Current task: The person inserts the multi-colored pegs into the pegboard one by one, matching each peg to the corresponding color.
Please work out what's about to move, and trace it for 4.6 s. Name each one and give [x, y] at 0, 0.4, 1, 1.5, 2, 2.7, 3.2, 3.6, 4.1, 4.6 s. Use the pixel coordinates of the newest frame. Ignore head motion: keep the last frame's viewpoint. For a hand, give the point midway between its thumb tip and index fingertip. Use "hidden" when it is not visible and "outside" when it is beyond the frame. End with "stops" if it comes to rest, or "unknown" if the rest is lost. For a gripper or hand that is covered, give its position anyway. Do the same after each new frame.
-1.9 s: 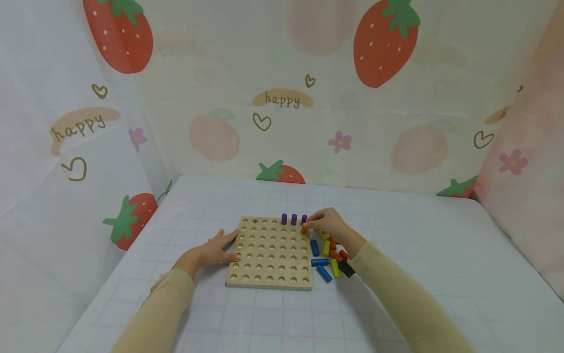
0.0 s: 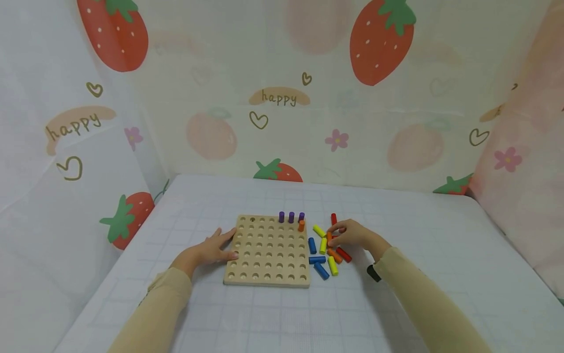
orange peg: [330, 238] [329, 237] [331, 234] [333, 226] [334, 221] [323, 216] [312, 215] [306, 215] [299, 218] [294, 224]
right hand: [321, 235] [321, 235] [322, 232] [325, 225] [327, 215] [316, 209] [309, 208] [304, 206] [297, 212] [292, 217]

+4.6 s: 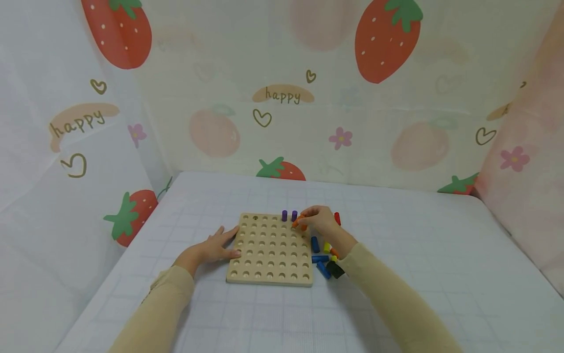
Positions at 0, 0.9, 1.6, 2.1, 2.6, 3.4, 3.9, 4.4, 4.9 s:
right hand: [295, 216] [294, 217] [291, 216] [296, 218] [314, 214] [328, 233] [330, 244] [328, 247] [327, 247]

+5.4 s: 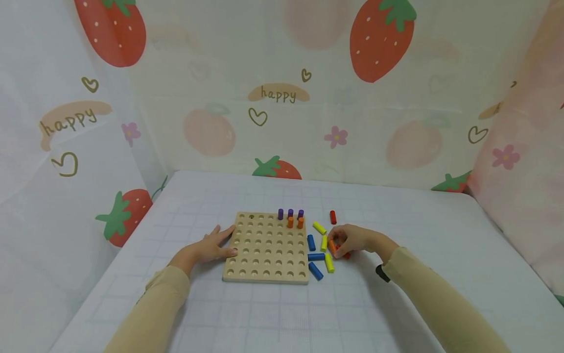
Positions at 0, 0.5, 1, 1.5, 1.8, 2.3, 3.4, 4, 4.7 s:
orange peg: [333, 247] [336, 245] [336, 238] [325, 226] [318, 220] [308, 213] [288, 214] [284, 220] [283, 222]
right hand: [323, 244] [327, 240] [330, 232] [321, 220] [315, 215] [306, 206] [286, 206] [282, 212] [279, 215]

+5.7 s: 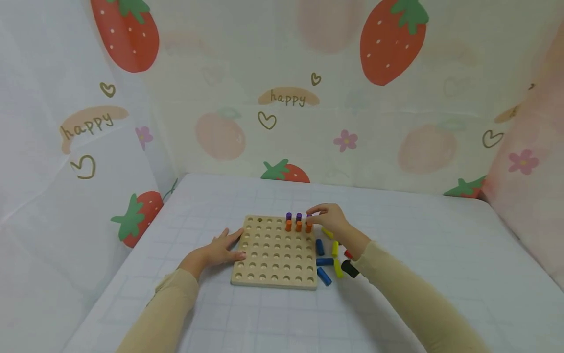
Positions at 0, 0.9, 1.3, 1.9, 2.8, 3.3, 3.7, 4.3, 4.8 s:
blue peg: [320, 247] [320, 247] [320, 247] [319, 248] [321, 245] [323, 236] [319, 228] [313, 231] [312, 234]
right hand: [302, 214] [314, 236] [312, 238] [312, 241] [314, 238] [317, 226] [316, 221] [310, 225] [308, 227]

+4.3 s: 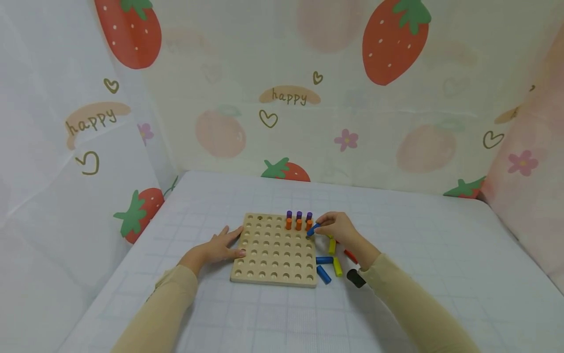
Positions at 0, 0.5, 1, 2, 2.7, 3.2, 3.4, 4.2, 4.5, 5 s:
blue peg: [324, 260] [324, 260] [324, 260] [324, 260] [324, 260] [324, 259] [324, 259] [328, 245] [330, 234] [325, 229]
right hand: [311, 224] [308, 225] [307, 225] [316, 230] [320, 244] [321, 252] [321, 253] [326, 243] [328, 233] [323, 224]

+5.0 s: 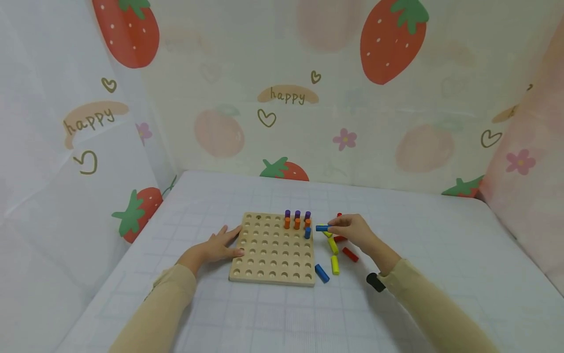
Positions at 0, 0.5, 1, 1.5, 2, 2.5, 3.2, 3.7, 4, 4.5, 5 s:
blue peg: [323, 228] [315, 224] [308, 226] [302, 230] [300, 232] stops
right hand: [321, 224] [314, 218] [307, 216] [299, 221] [297, 222] [295, 222] [295, 223] [308, 231] [312, 246] [314, 261] [314, 264]

